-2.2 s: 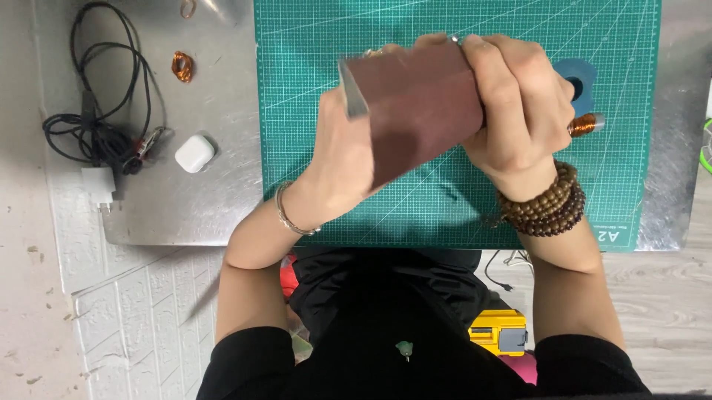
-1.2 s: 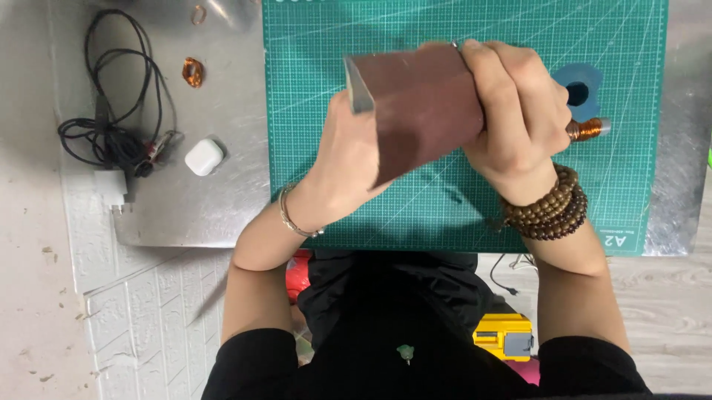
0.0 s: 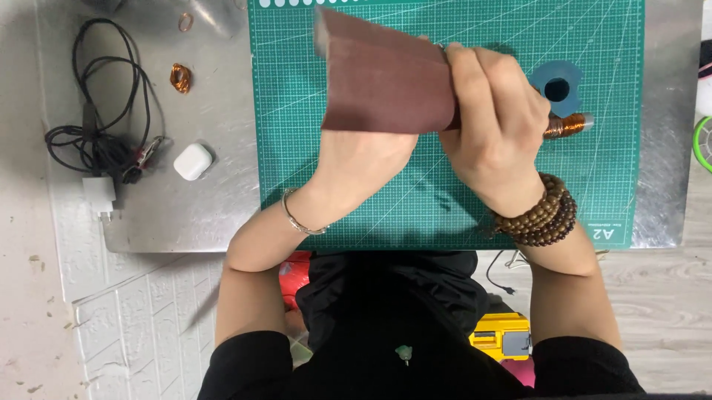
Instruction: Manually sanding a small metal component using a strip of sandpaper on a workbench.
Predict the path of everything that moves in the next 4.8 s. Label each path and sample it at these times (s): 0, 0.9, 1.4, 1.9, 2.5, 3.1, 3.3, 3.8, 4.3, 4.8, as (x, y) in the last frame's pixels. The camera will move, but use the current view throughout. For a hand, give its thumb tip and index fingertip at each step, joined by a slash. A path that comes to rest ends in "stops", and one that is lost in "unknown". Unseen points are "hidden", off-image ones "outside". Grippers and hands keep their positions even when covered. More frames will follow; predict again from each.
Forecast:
folded reddish-brown sandpaper strip: (389, 83) (398, 106) (399, 73) (556, 59) (547, 70) (451, 144) (434, 155) (439, 124) (572, 76) (563, 77)
metal shaft component with copper winding: hidden (447, 51) (439, 62) (428, 77) (438, 83) (438, 74) (439, 79) (432, 67) (421, 70) (421, 60)
left hand: (411, 95)/(426, 62) (365, 75)/(404, 69) (400, 88)/(390, 109) (423, 97)/(427, 62) (432, 105)/(435, 67) (429, 108)/(432, 62) (423, 115)/(434, 75) (411, 99)/(429, 73) (410, 87)/(439, 82) (411, 76)/(434, 79)
right hand: (448, 77)/(455, 46) (460, 61)/(468, 58) (495, 78)/(468, 43) (470, 65)/(467, 82) (468, 74)/(470, 82) (474, 84)/(464, 60) (467, 76)/(466, 64) (462, 65)/(461, 50) (475, 61)/(464, 62) (465, 63)/(459, 63)

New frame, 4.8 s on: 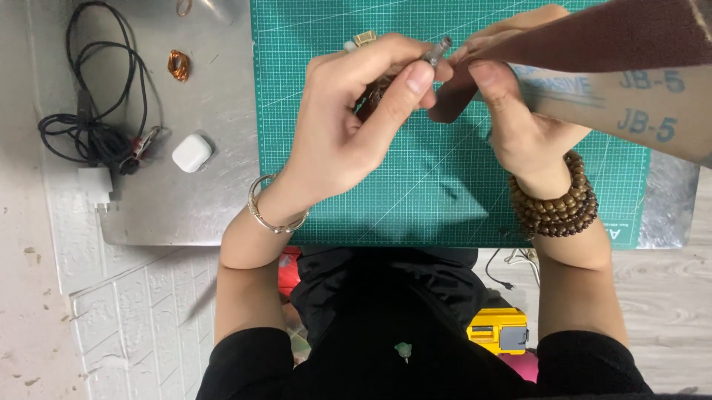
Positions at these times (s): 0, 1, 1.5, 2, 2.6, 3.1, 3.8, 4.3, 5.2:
folded reddish-brown sandpaper strip: (584, 76) (580, 111) (446, 148) (492, 88) (557, 85) (466, 143) (462, 150) (596, 94) (489, 134)
metal shaft component with copper winding: (434, 54) (446, 67) (447, 69) (432, 47) (435, 59) (448, 69) (455, 62) (454, 71) (454, 65)
left hand: (425, 71)/(446, 75) (434, 90)/(455, 105) (431, 92)/(426, 116) (406, 96)/(435, 58) (420, 77)/(443, 103) (436, 85)/(421, 135) (443, 75)/(421, 129) (441, 89)/(456, 124) (443, 83)/(440, 124)
right hand: (479, 58)/(472, 57) (486, 62)/(472, 63) (486, 65)/(478, 52) (502, 67)/(479, 67) (471, 70)/(485, 57) (481, 66)/(475, 49) (475, 76)/(471, 57) (487, 56)/(467, 53) (470, 65)/(477, 54)

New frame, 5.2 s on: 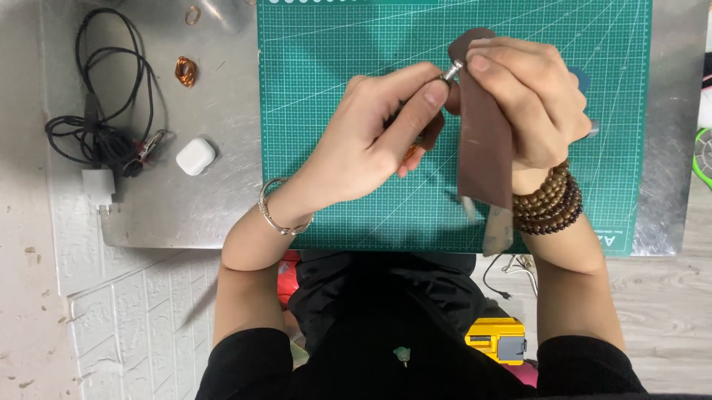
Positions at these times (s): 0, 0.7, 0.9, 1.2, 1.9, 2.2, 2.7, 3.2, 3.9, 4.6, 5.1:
folded reddish-brown sandpaper strip: (485, 139) (496, 139) (492, 140) (483, 139) (456, 132) (437, 104) (441, 98) (429, 90) (421, 75) (554, 54) (542, 46)
metal shaft component with copper winding: (452, 72) (454, 80) (455, 72) (457, 79) (443, 67) (445, 51) (439, 46) hidden hidden (431, 56) (436, 60)
left hand: (442, 89)/(438, 128) (446, 94)/(441, 133) (448, 89)/(450, 126) (449, 97)/(433, 138) (434, 92)/(423, 111) (424, 106)/(400, 101) (416, 96)/(414, 57) (419, 105)/(405, 108) (392, 101)/(395, 113) (431, 75)/(439, 93) (424, 72)/(443, 101)
right hand: (467, 74)/(473, 63) (465, 80)/(471, 62) (472, 72)/(474, 61) (480, 86)/(475, 64) (471, 71)/(466, 58) (462, 72)/(456, 53) (464, 60)/(457, 47) (463, 56)/(451, 46) (451, 61)/(446, 48) (484, 62)/(508, 70) (510, 54)/(498, 55)

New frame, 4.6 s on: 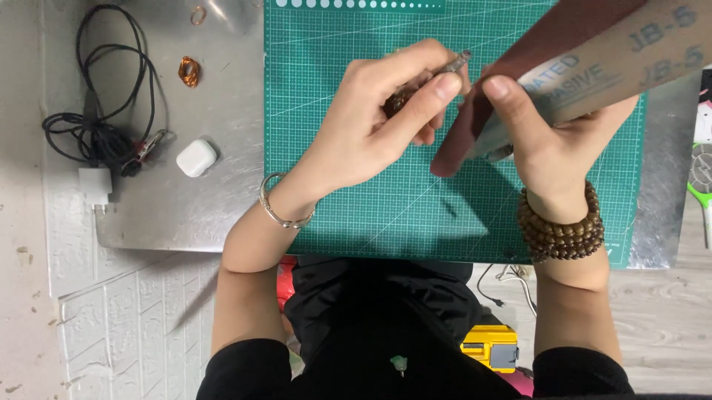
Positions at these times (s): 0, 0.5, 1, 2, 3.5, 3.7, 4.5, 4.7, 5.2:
folded reddish-brown sandpaper strip: (567, 69) (558, 61) (579, 85) (424, 112) (414, 95) (412, 90) (563, 58) (571, 62) (585, 71)
metal shaft component with copper winding: (452, 67) (457, 71) (472, 82) (471, 57) (456, 55) (456, 57) (453, 65) (458, 72) (471, 74)
left hand: (453, 86)/(456, 103) (446, 82)/(460, 111) (464, 99)/(465, 120) (396, 81)/(437, 69) (420, 117)/(402, 129) (364, 94)/(379, 106) (454, 79)/(464, 95) (453, 86)/(462, 110) (463, 92)/(469, 112)
right hand: (498, 74)/(521, 82) (527, 67)/(513, 67) (489, 81)/(501, 84) (487, 67)/(482, 56) (469, 73)/(468, 55) (471, 74)/(467, 55) (510, 66)/(498, 83) (503, 70)/(491, 75) (503, 79)/(501, 88)

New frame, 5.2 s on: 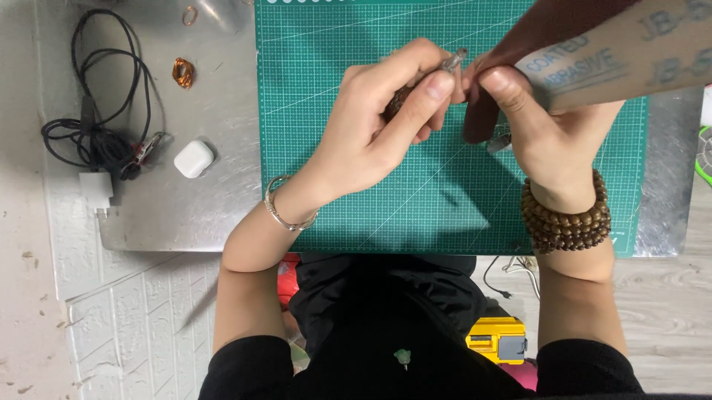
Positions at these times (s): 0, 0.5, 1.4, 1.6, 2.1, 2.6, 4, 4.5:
folded reddish-brown sandpaper strip: (573, 56) (537, 43) (473, 102) (413, 117) (400, 100) (402, 112) (552, 56) (449, 133)
metal shaft component with copper winding: (452, 63) (445, 59) (450, 54) (459, 45) (456, 37) hidden (442, 69) (461, 55)
left hand: (442, 82)/(453, 103) (435, 75)/(446, 107) (443, 91)/(433, 110) (463, 111)/(449, 81) (444, 91)/(434, 69) (431, 88)/(423, 71) (431, 79)/(439, 112) (436, 103)/(410, 118)
right hand: (488, 67)/(488, 76) (489, 61)/(495, 64) (492, 63)/(474, 45) (481, 59)/(472, 44) (466, 51)/(469, 41) (467, 56)/(465, 42) (495, 62)/(482, 76) (484, 63)/(471, 53)

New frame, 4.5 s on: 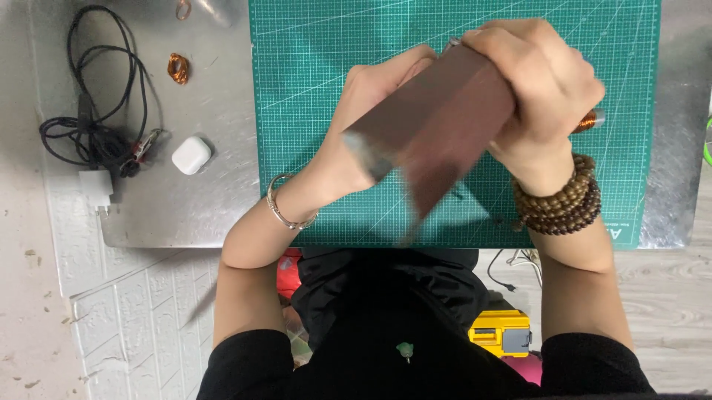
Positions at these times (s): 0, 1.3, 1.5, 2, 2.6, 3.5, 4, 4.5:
folded reddish-brown sandpaper strip: (443, 124) (421, 139) (427, 134) (421, 144) (421, 144) (390, 120) (528, 35) (540, 38)
metal shaft component with copper winding: (453, 43) (449, 54) (441, 59) (449, 56) (451, 53) (440, 55) stops
left hand: (428, 93)/(402, 109) (429, 67)/(413, 117) (422, 70)/(405, 123) (429, 67)/(408, 118) (429, 68)/(407, 116) (388, 74)/(399, 75) (426, 73)/(437, 106) (424, 74)/(456, 87)
right hand: (477, 51)/(464, 41) (471, 46)/(467, 34) (470, 44)/(467, 31) (469, 48)/(466, 35) (465, 55)/(463, 38) (461, 51)/(457, 35) (493, 41)/(479, 70) (486, 46)/(506, 23)

